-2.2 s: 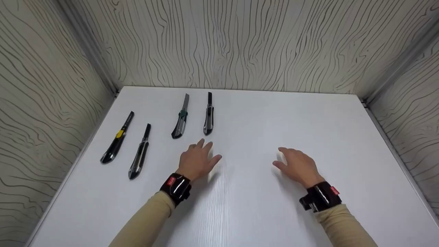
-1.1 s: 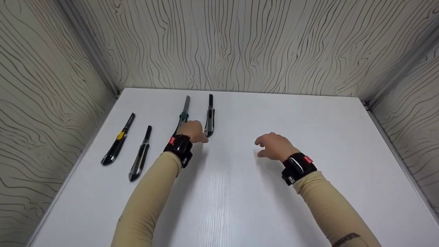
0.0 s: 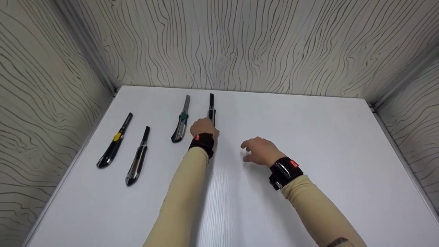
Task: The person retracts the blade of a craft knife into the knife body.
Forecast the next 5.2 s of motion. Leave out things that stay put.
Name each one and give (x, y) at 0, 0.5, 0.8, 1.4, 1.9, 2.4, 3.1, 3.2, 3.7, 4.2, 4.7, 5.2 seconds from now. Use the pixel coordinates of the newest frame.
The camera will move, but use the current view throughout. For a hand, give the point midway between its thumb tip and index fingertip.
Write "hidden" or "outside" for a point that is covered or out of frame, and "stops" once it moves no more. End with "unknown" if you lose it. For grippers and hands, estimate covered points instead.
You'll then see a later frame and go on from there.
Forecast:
black and silver craft knife: (212, 117) (212, 117) (213, 118) (221, 119) (248, 129) (261, 138) (267, 143) (266, 143) (264, 142) (262, 145) stops
left hand: (218, 138) (212, 137) (211, 136) (218, 141) (240, 152) (254, 161) (264, 167) (264, 168) (266, 168) (262, 169) stops
right hand: (248, 160) (249, 161) (253, 162) (257, 161) (270, 154) (272, 145) (271, 145) (270, 145) (267, 144) (265, 142) stops

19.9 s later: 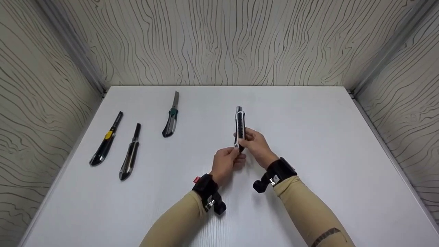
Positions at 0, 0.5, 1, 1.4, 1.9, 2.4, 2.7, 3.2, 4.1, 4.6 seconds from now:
black and silver craft knife: (240, 129) (240, 131) (244, 133) (257, 131) (275, 130) (285, 132) (286, 133) (288, 135) (293, 136) (294, 136)
left hand: (246, 156) (245, 159) (249, 161) (262, 159) (279, 158) (288, 159) (287, 158) (275, 157) (260, 159) (256, 159)
right hand: (244, 141) (243, 143) (248, 145) (261, 143) (279, 143) (289, 144) (291, 145) (294, 145) (300, 145) (302, 144)

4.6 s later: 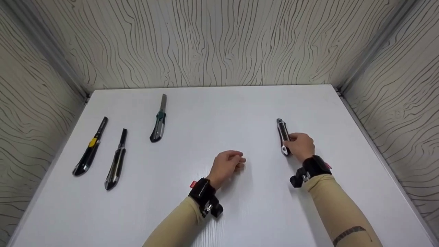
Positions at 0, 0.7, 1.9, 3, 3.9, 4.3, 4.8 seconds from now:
craft knife with green slider: (160, 120) (160, 120) (160, 120) (160, 121) (162, 122) (167, 118) (176, 117)
left hand: (247, 161) (233, 155) (161, 148) (163, 142) (166, 144) (171, 142) (179, 142)
right hand: (292, 144) (287, 139) (209, 153) (210, 155) (210, 157) (210, 157) (216, 154)

